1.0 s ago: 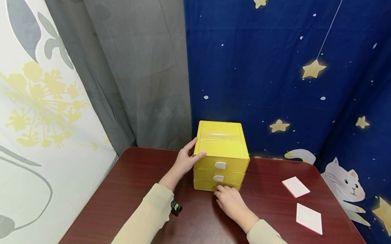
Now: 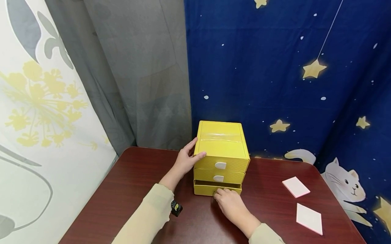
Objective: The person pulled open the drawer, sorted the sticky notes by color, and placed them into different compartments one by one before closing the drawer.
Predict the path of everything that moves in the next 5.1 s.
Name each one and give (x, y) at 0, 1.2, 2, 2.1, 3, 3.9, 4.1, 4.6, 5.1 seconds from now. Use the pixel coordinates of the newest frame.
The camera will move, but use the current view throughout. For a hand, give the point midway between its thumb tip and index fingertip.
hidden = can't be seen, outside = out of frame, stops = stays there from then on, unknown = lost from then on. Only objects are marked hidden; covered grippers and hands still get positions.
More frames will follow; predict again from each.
yellow drawer with cord pull: (217, 188) (218, 194) (218, 198) (218, 199) (218, 204) stops
right hand: (213, 199) (213, 212) (214, 219) (214, 220) (214, 228) (217, 221) (223, 215) (246, 199) (267, 196)

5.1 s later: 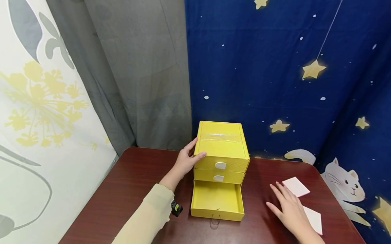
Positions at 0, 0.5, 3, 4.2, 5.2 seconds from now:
pink sticky note pad: (313, 219) hidden (309, 220) (307, 216) (293, 207)
right hand: (265, 195) (282, 201) (313, 224) (311, 216) (293, 208)

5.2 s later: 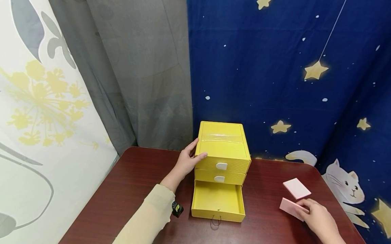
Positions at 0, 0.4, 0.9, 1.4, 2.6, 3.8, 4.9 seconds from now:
pink sticky note pad: (294, 209) (287, 203) (280, 196) (272, 195) (251, 197) (232, 197) (227, 197)
right hand: (294, 209) (288, 205) (282, 200) (274, 199) (253, 204) (234, 201) (229, 199)

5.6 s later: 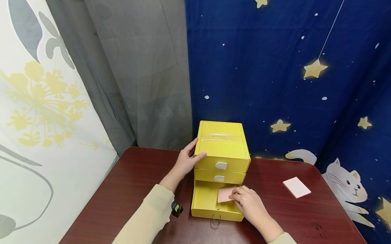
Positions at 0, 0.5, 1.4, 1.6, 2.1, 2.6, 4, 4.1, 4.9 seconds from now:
right hand: (228, 200) (227, 199) (227, 198) (227, 198) (228, 197) (234, 196) (270, 182) (273, 181) (288, 184)

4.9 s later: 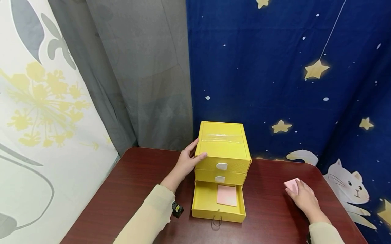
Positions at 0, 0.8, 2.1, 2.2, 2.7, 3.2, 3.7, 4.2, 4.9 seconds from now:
pink sticky note pad: (294, 186) (296, 187) (296, 190) (296, 189) (295, 188) (294, 188) (291, 187) (290, 187) (285, 187)
right hand: (289, 185) (297, 188) (297, 194) (297, 193) (297, 188) (299, 186) (297, 185) (294, 186) (286, 190)

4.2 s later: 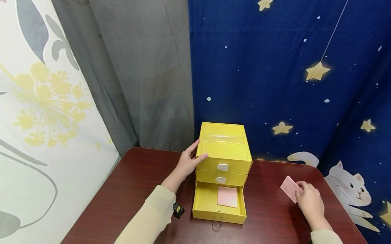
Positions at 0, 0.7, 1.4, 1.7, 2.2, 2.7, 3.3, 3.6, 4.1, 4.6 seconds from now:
pink sticky note pad: (291, 188) (286, 189) (282, 190) (278, 189) (272, 188) (266, 189) (259, 191) (254, 193) (247, 194) (239, 196)
right hand: (295, 188) (287, 192) (284, 194) (283, 194) (276, 192) (270, 194) (263, 197) (258, 198) (251, 199) (242, 200)

